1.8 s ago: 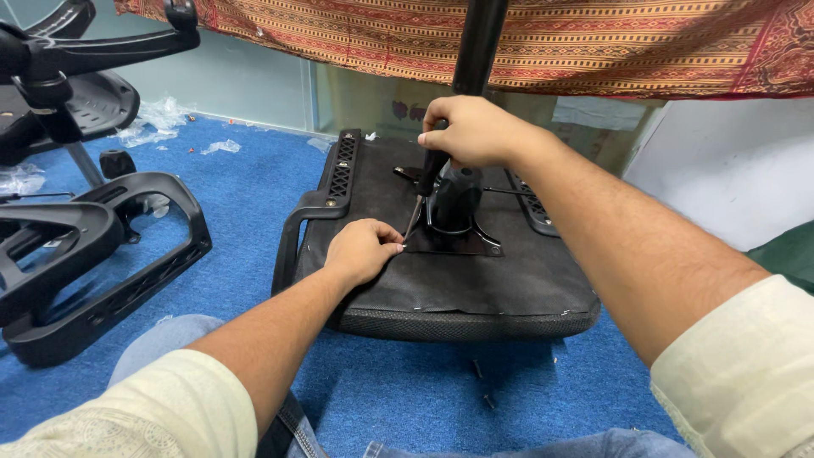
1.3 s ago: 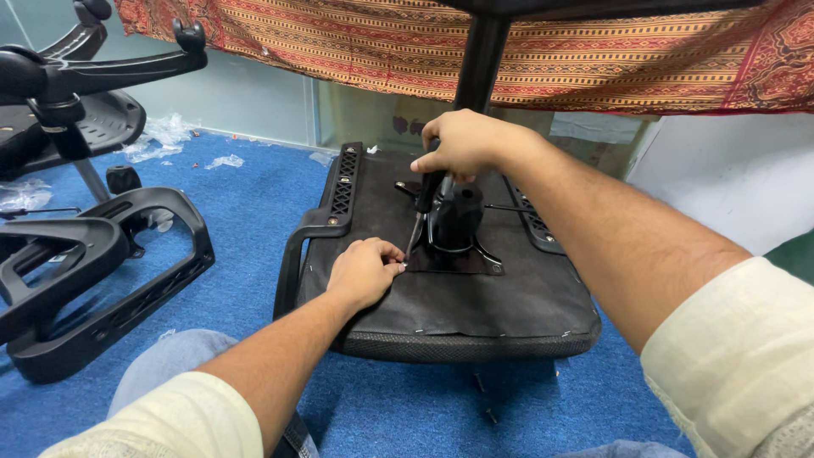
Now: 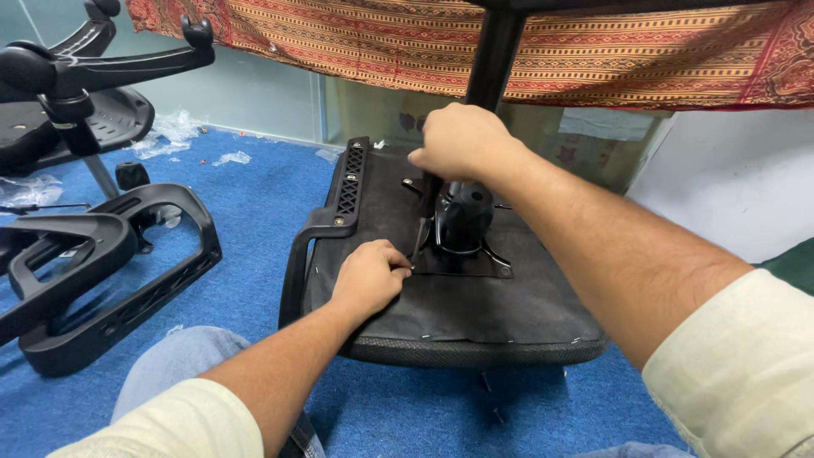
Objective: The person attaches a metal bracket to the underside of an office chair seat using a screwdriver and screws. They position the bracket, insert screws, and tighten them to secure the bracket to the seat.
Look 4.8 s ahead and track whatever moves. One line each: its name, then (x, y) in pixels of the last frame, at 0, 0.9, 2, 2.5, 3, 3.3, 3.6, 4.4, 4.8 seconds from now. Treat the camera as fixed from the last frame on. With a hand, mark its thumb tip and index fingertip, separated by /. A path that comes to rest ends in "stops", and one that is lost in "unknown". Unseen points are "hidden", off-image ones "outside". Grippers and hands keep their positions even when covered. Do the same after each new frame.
right hand: (417, 165)/(444, 166) (426, 190)/(438, 171) (439, 180)/(443, 162) (425, 177)/(446, 178) (415, 179)/(442, 172) (444, 178)/(454, 160) (424, 190)/(430, 161) (435, 175)/(443, 154) (401, 182)/(414, 163)

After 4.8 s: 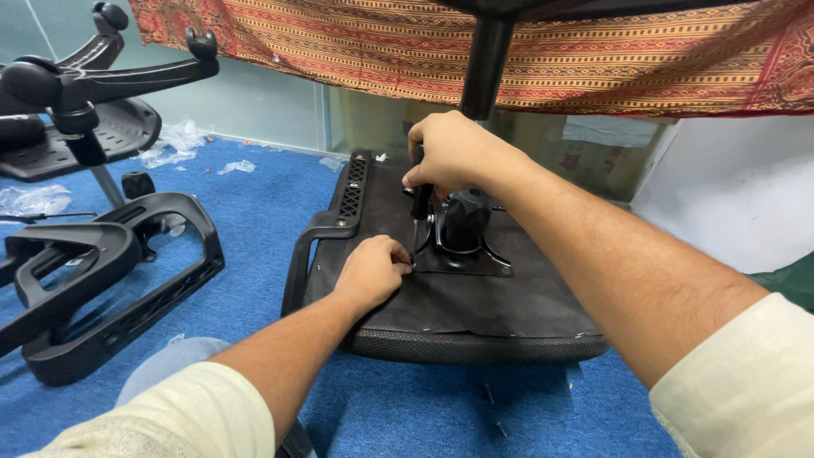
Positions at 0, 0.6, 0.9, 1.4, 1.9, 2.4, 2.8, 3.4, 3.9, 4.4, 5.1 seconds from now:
black-handled screwdriver: (421, 204) (428, 201) (425, 205) (406, 204) (423, 203) (431, 205) (438, 203) (425, 204) (428, 206) (439, 213) (425, 207)
right hand: (407, 187)/(420, 169) (417, 166)/(446, 168) (421, 195)/(424, 173) (390, 184)/(405, 169) (416, 191)/(416, 161) (425, 186)/(447, 179) (460, 200)/(435, 178) (414, 195)/(435, 186) (448, 208)/(428, 189) (449, 205)/(457, 185) (442, 206)/(423, 180)

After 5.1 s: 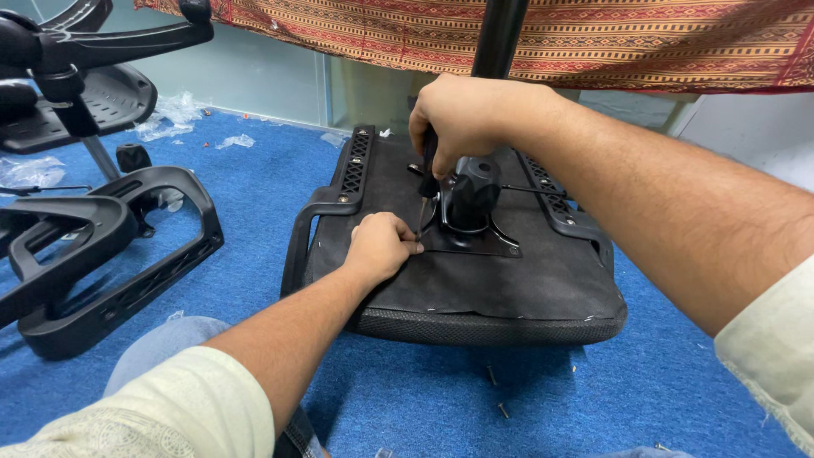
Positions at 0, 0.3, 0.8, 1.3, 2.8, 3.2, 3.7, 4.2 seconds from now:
left hand: (419, 249)/(411, 242) (421, 253)/(410, 246) (419, 251)/(409, 252) (421, 252)/(410, 255) (415, 265)/(412, 261) stops
right hand: (447, 180)/(427, 152) (423, 180)/(429, 161) (449, 177)/(428, 146) (435, 175)/(461, 165) (457, 174)/(426, 160) (438, 174)/(424, 156) (442, 177)/(438, 149) (444, 174)/(434, 156)

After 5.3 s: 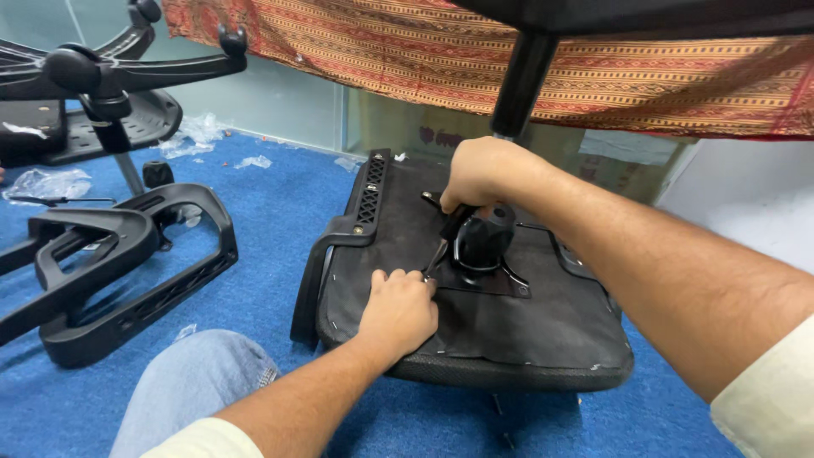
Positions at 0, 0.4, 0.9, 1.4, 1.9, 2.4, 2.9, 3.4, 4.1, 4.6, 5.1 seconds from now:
black-handled screwdriver: (450, 226) (456, 222) (477, 225) (585, 261) (705, 347) (670, 443) (655, 444) (635, 442) (598, 427) (742, 376) (656, 323)
small silver screw: (496, 403) (496, 403) (496, 403) (496, 403) (496, 403) (496, 403) (496, 403) (498, 415) (586, 429) (567, 300) (512, 251)
left hand: (428, 297)/(426, 292) (428, 298)/(425, 293) (430, 298)/(426, 292) (428, 292)/(428, 280) (437, 294)/(429, 290) (505, 384)/(523, 350) (473, 433)/(480, 424) (498, 412)/(481, 392) (590, 433)/(591, 425) (573, 310)/(570, 302) (515, 257)/(509, 253)
right hand: (449, 209)/(476, 208) (469, 215)/(470, 192) (495, 215)/(494, 192) (613, 257)/(615, 245) (731, 363)/(689, 368) (652, 428)/(653, 438) (653, 423)/(640, 433) (633, 422)/(624, 430) (593, 431)/(594, 434) (754, 353)/(772, 366) (620, 248)/(629, 258)

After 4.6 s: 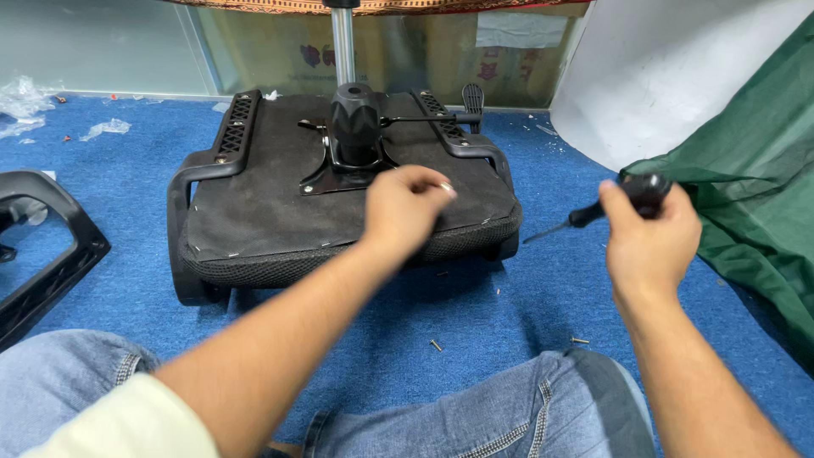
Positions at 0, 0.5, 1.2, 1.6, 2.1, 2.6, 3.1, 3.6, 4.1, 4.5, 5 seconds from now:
black-handled screwdriver: (598, 210) (523, 184) (467, 186) (464, 186) (464, 188) (466, 188) (467, 190) (471, 194) stops
small silver screw: (446, 188) (393, 157) (390, 219) (391, 217) (389, 219) (389, 183) (407, 174) (416, 176) (412, 184) stops
left hand: (450, 194)/(446, 187) (394, 161)/(390, 159) (392, 221)/(391, 212) (393, 221)/(392, 211) (392, 222)/(390, 214) (393, 187)/(388, 185) (406, 172)/(402, 166) (416, 184)/(415, 176) (386, 191)/(388, 185) (318, 203)/(303, 180) (300, 203)/(302, 187)
right hand: (603, 185)/(619, 193) (478, 118)/(490, 127) (435, 182)/(416, 184) (437, 185)/(420, 187) (436, 186)/(426, 190) (436, 185)/(415, 180) (436, 185)/(416, 185) (437, 187)/(431, 190) (431, 190)/(415, 180) stops

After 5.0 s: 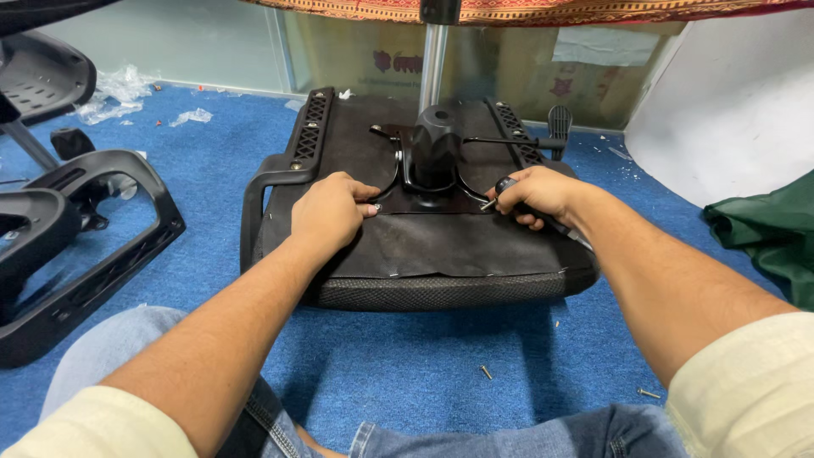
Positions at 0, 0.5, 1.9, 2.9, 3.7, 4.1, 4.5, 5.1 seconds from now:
black-handled screwdriver: (549, 219) (545, 222) (447, 170) (404, 130) (569, 121) (567, 128) (565, 130) (563, 147)
small silver screw: (488, 204) (487, 209) (487, 201) (487, 201) (487, 201) (502, 184) stops
left hand: (374, 210)/(376, 193) (373, 214)/(375, 197) (381, 217)/(373, 213) (376, 216)/(376, 210) (465, 190)/(466, 182) (495, 191)/(493, 184) (500, 195)/(494, 190) (496, 206)/(493, 195)
right hand: (502, 209)/(488, 201) (502, 210)/(487, 204) (441, 111)/(441, 105) (407, 91)/(414, 52) (592, 73)/(616, 41) (586, 83)/(607, 49) (579, 85)/(596, 55) (574, 102)/(589, 77)

